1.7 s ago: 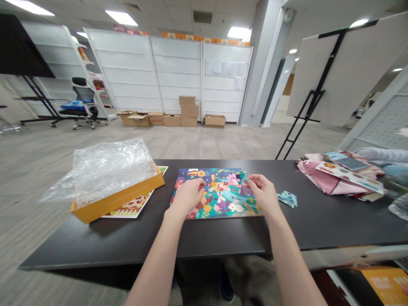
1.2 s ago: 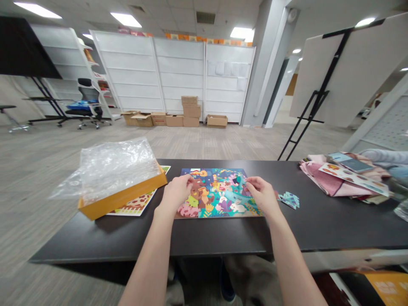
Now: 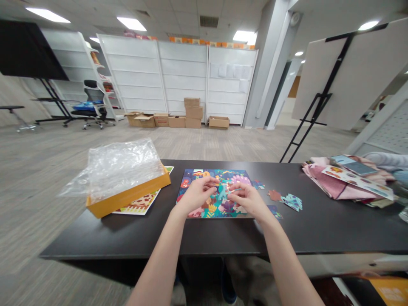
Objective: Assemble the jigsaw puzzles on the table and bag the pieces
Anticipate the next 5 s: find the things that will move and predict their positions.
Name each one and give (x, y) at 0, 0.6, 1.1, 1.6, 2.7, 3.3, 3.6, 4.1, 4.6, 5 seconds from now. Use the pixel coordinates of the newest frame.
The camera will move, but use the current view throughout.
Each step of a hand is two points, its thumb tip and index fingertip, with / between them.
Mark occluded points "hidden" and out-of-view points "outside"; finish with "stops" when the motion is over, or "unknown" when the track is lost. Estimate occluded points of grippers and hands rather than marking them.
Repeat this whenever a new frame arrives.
light blue leafy corner jigsaw piece: (292, 200) (292, 200) (292, 200) (292, 200) (290, 199) (281, 189) (239, 193) (220, 195) (168, 208) (180, 212)
left hand: (216, 189)/(219, 185) (222, 198)/(224, 180) (222, 191)/(224, 180) (226, 192)/(226, 180) (225, 188)/(229, 189) (237, 190)/(241, 188) (238, 194)/(241, 187) (222, 203)/(226, 193) (170, 204)/(166, 200) (181, 207)/(175, 207)
right hand: (227, 195)/(230, 192) (229, 195)/(232, 187) (251, 185)/(254, 182) (255, 185)/(256, 183) (291, 203)/(293, 197) (278, 191)/(278, 190) (241, 200)/(244, 188) (223, 195)/(227, 185) (241, 187)/(244, 182) (238, 190)/(240, 185)

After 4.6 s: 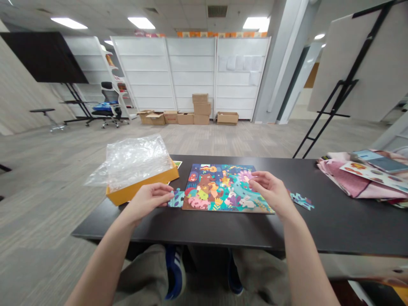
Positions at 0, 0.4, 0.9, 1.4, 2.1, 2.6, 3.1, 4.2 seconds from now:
light blue leafy corner jigsaw piece: (176, 199) (187, 204) (188, 202) (188, 203) (188, 203) (188, 204) (188, 204) hidden
brown jigsaw piece: (285, 191) (285, 191) (285, 191) (283, 191) (282, 191) (281, 191) (267, 179) (218, 192)
left hand: (178, 195)/(174, 192) (188, 199)/(183, 199) (189, 198)/(184, 197) (192, 194)/(186, 192) (212, 180)/(210, 177) (199, 173)/(197, 171) (202, 176)/(202, 174) (194, 184)/(197, 182)
right hand: (248, 182)/(251, 177) (244, 185)/(247, 180) (244, 186)/(245, 182) (251, 184)/(252, 182) (282, 194)/(284, 187) (280, 193)/(279, 184) (267, 180)/(272, 172) (223, 186)/(225, 182)

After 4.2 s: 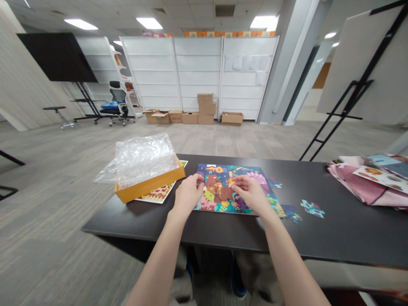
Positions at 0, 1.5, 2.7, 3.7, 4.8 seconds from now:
brown jigsaw piece: (225, 193) (213, 191) stops
dark blue corner jigsaw piece: (291, 212) (291, 212) (291, 212) (291, 212) (282, 196)
left hand: (201, 184)/(203, 182) (213, 196)/(215, 188) (212, 195)/(210, 188) (211, 193)/(210, 190) (242, 188)/(243, 188)
right hand: (231, 187)/(232, 183) (236, 186)/(238, 184) (236, 186)/(237, 186) (304, 200)/(307, 195) (277, 197)/(274, 183)

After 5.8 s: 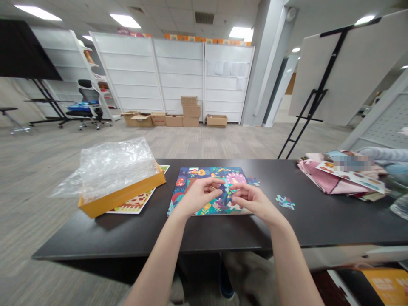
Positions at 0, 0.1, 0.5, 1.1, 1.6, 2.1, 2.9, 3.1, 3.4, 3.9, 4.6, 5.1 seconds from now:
dark blue corner jigsaw piece: (225, 193) (225, 191) (194, 181) (210, 176) (212, 179) (191, 191) (177, 178) (182, 176) (190, 171) (190, 171) (190, 172) hidden
left hand: (223, 192)/(225, 185) (217, 189)/(219, 181) (187, 177)/(193, 174) (205, 174)/(207, 171) (208, 176)/(210, 174) (190, 190)/(195, 185) (178, 178)/(176, 174) (182, 175)/(184, 172) (192, 166)/(195, 164) (193, 169)/(194, 167) stops
right hand: (232, 199)/(230, 191) (232, 197)/(231, 191) (233, 192)/(233, 187) (231, 196)/(230, 191) (230, 198)/(229, 193) (230, 198)/(229, 195) (229, 198)/(228, 195) (228, 197)/(227, 195) (228, 197)/(227, 195) (228, 199)/(226, 197) (234, 195)/(231, 194) (288, 206)/(288, 199)

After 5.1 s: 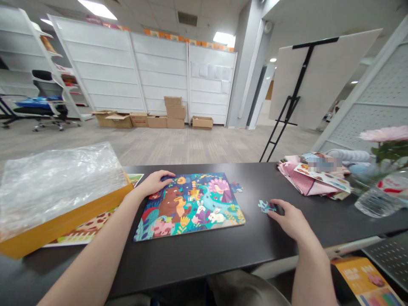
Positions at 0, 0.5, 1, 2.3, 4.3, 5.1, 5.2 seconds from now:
light blue patterned jigsaw piece: (267, 207) (266, 206) (240, 199) (155, 229) (161, 227) hidden hidden
dark blue and purple jigsaw piece: (236, 188) (236, 188) (236, 188) (236, 188) (244, 191) (201, 202) (202, 201)
left hand: (174, 180)/(175, 178) (172, 180)/(174, 176) (172, 181)/(176, 180) (165, 240)/(166, 227) (168, 235)/(169, 226) (199, 215)/(200, 200) (199, 215)/(200, 203)
right hand: (271, 211)/(271, 203) (267, 209)/(270, 203) (241, 194)/(244, 191) (199, 206)/(202, 201) (243, 194)/(250, 191) (203, 208)/(205, 204) (207, 204)/(206, 198)

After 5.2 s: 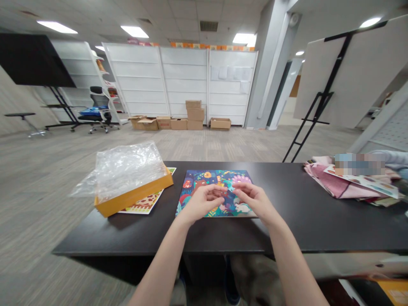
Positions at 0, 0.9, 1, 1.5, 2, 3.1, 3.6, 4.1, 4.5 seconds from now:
dark blue and purple jigsaw piece: (229, 190) (225, 191) (226, 192) (228, 180) (222, 183) (225, 176) stops
left hand: (228, 201)/(227, 193) (222, 196)/(220, 188) (221, 195)/(219, 188) (211, 194)/(214, 188) (219, 199)/(220, 190) (186, 195)/(185, 191) (189, 195)/(187, 192) (122, 184)/(109, 181) (121, 185)/(89, 179)
right hand: (235, 192)/(232, 189) (232, 195)/(232, 190) (232, 196)/(231, 191) (230, 183)/(231, 180) (225, 187)/(223, 182) (253, 192)/(254, 189) (254, 195)/(255, 195) (256, 197)/(256, 196) (256, 198)/(256, 196)

